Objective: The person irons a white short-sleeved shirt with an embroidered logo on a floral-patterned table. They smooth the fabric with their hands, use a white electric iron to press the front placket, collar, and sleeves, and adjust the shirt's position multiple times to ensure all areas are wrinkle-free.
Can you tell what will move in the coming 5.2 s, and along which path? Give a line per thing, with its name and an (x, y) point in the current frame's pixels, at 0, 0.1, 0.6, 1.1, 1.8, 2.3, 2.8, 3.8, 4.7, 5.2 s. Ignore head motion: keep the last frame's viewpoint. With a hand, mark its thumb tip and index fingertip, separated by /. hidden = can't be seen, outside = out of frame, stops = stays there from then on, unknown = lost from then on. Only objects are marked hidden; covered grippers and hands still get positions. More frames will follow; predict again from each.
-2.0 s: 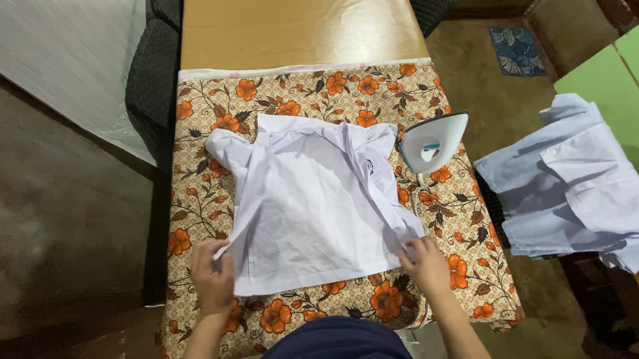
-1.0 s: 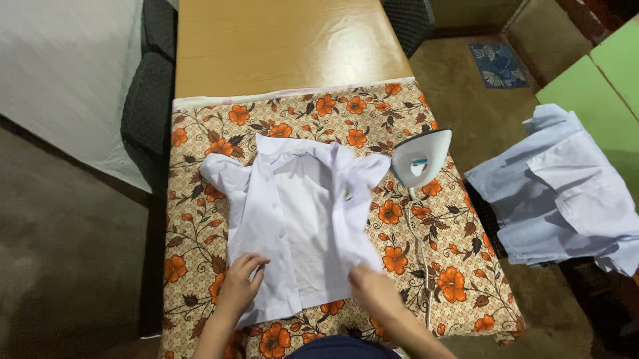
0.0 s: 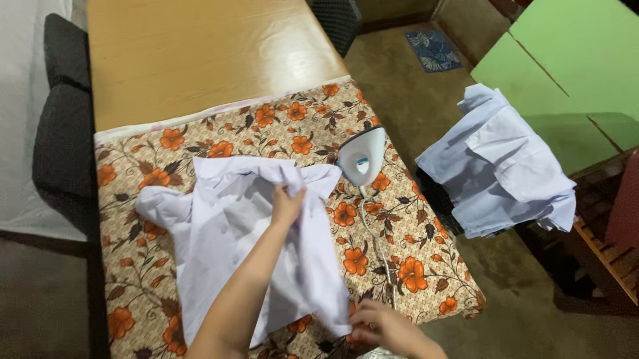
white short-sleeved shirt with embroidered logo: (255, 244) (251, 244) (256, 244) (255, 236) (255, 224) (254, 228) (256, 236) (254, 234) (260, 234) (259, 233)
white electric iron: (362, 158) (362, 158) (364, 156) (352, 124) stops
left hand: (305, 189)/(286, 184) (296, 183)/(279, 184) (281, 172)/(286, 163) (285, 173)/(292, 173) (243, 165)/(241, 158) (251, 153)/(227, 149) (272, 220)/(271, 217) (279, 236)/(277, 227) (286, 261)/(278, 259) (293, 280)/(292, 285)
right hand: (355, 327)/(351, 321) (354, 310)/(351, 297) (363, 173)/(369, 171) (353, 142)/(361, 137) (332, 148)/(345, 134) (305, 285)/(311, 260) (345, 279)/(345, 267) (332, 282)/(333, 275) (355, 284)/(352, 265) (362, 275)/(364, 265)

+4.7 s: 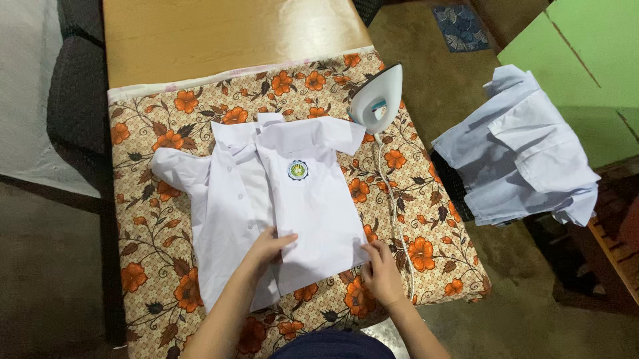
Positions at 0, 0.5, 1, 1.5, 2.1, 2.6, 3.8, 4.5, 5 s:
left hand: (299, 236)/(290, 234) (304, 256)/(302, 260) (296, 242)/(295, 246) (279, 178)/(279, 174) (231, 147)/(233, 140) (245, 140)/(248, 133) (304, 224)/(305, 204) (196, 265)/(195, 255) (210, 261)/(222, 266)
right hand: (364, 264)/(363, 246) (373, 257)/(376, 247) (360, 256)/(346, 249) (303, 286)/(297, 260) (301, 282)/(296, 255) (298, 281)/(293, 254) (325, 245)/(323, 235) (317, 205)/(317, 185) (263, 242)/(272, 237)

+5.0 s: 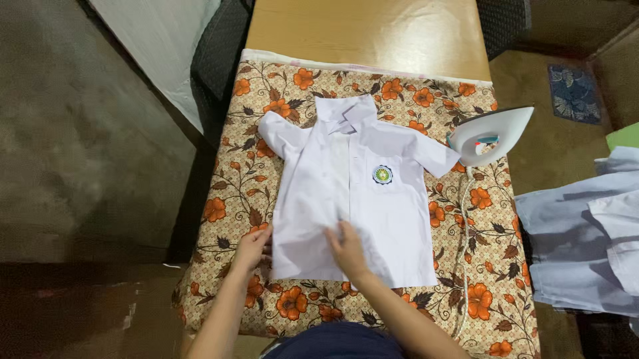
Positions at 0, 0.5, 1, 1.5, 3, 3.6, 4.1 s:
white short-sleeved shirt with embroidered logo: (349, 197) (355, 196) (357, 195) (343, 192) (345, 184) (345, 176) (345, 183)
left hand: (269, 230)/(276, 239) (286, 230)/(287, 246) (293, 239)/(285, 249) (274, 147)/(270, 137) (250, 126)/(245, 136) (264, 123)/(267, 118) (258, 135)/(258, 136)
right hand: (324, 230)/(331, 230) (353, 241)/(354, 243) (355, 254)/(355, 258) (327, 152)/(343, 141) (341, 126)/(333, 122) (342, 117)/(336, 119) (328, 121)/(326, 126)

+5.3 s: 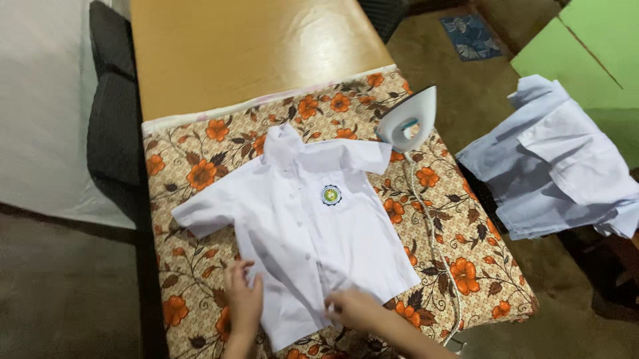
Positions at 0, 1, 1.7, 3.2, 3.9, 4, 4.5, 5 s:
white short-sleeved shirt with embroidered logo: (310, 227) (312, 220) (313, 214) (309, 213) (310, 211) (310, 211) (309, 206) (310, 216)
white electric iron: (408, 121) (405, 100) (398, 96) stops
left hand: (261, 273)/(257, 266) (301, 161)/(286, 151) (304, 151)/(289, 148) (295, 149)/(288, 146) (292, 161)/(281, 147) (289, 161)/(277, 147) (289, 154)/(271, 139) (335, 217)/(329, 192)
right hand: (328, 311)/(329, 309) (410, 118)/(417, 111) (387, 140)/(386, 142) (334, 136)/(336, 131) (313, 199)/(306, 183) (320, 181)/(324, 158) (302, 221)/(295, 199) (362, 214)/(362, 194)

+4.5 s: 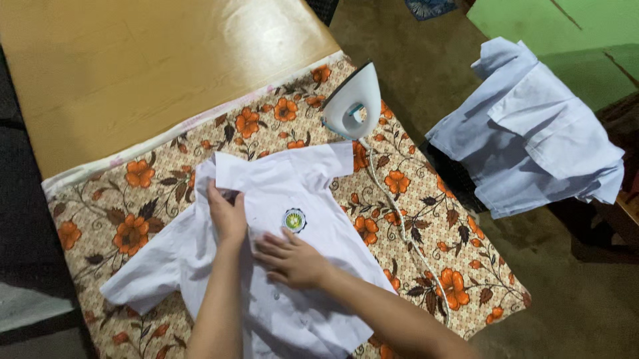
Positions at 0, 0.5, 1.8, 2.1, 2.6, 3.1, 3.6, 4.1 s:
white short-sleeved shirt with embroidered logo: (275, 255) (278, 267) (282, 267) (281, 268) (282, 270) (285, 279) stops
left hand: (241, 195)/(215, 181) (307, 261)/(295, 234) (340, 343)/(329, 305) outside outside/(338, 353) (335, 339)/(343, 312) (351, 332)/(328, 301) (295, 266)/(265, 252)
right hand: (269, 277)/(256, 252) (337, 254)/(334, 229) (371, 295)/(365, 268) (396, 310)/(390, 287) (402, 306)/(409, 304) (379, 312)/(376, 293) (332, 280)/(326, 258) (325, 257)/(321, 232)

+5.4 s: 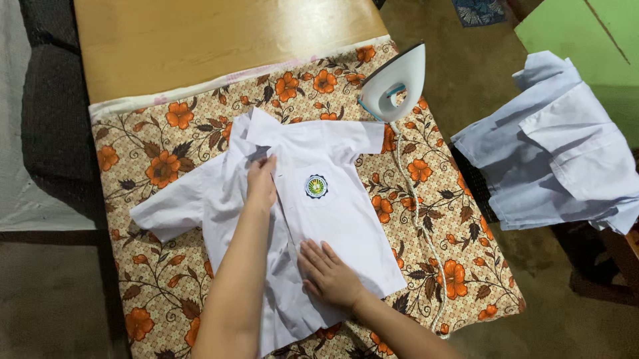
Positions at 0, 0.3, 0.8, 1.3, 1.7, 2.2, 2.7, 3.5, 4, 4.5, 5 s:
white electric iron: (393, 86) (393, 86) (393, 86) (393, 86) (393, 86) (393, 86) (393, 86) (389, 225) (332, 243) (349, 295) (373, 319)
left hand: (276, 159)/(272, 157) (304, 219)/(303, 215) (306, 250)/(299, 256) (322, 276)/(316, 270) (300, 259)/(304, 257) (280, 167)/(272, 157) (328, 222)/(314, 192) (294, 250)/(277, 221) (238, 262)/(240, 257) (199, 261)/(197, 251) (283, 202)/(278, 191)
right hand: (304, 281)/(301, 251) (316, 263)/(309, 246) (303, 225)/(291, 215) (301, 244)/(290, 221) (315, 287)/(306, 260) (313, 294)/(300, 271) (384, 163)/(409, 156) (378, 217)/(400, 207) (307, 244)/(328, 232) (327, 306)/(347, 285) (348, 304)/(370, 297)

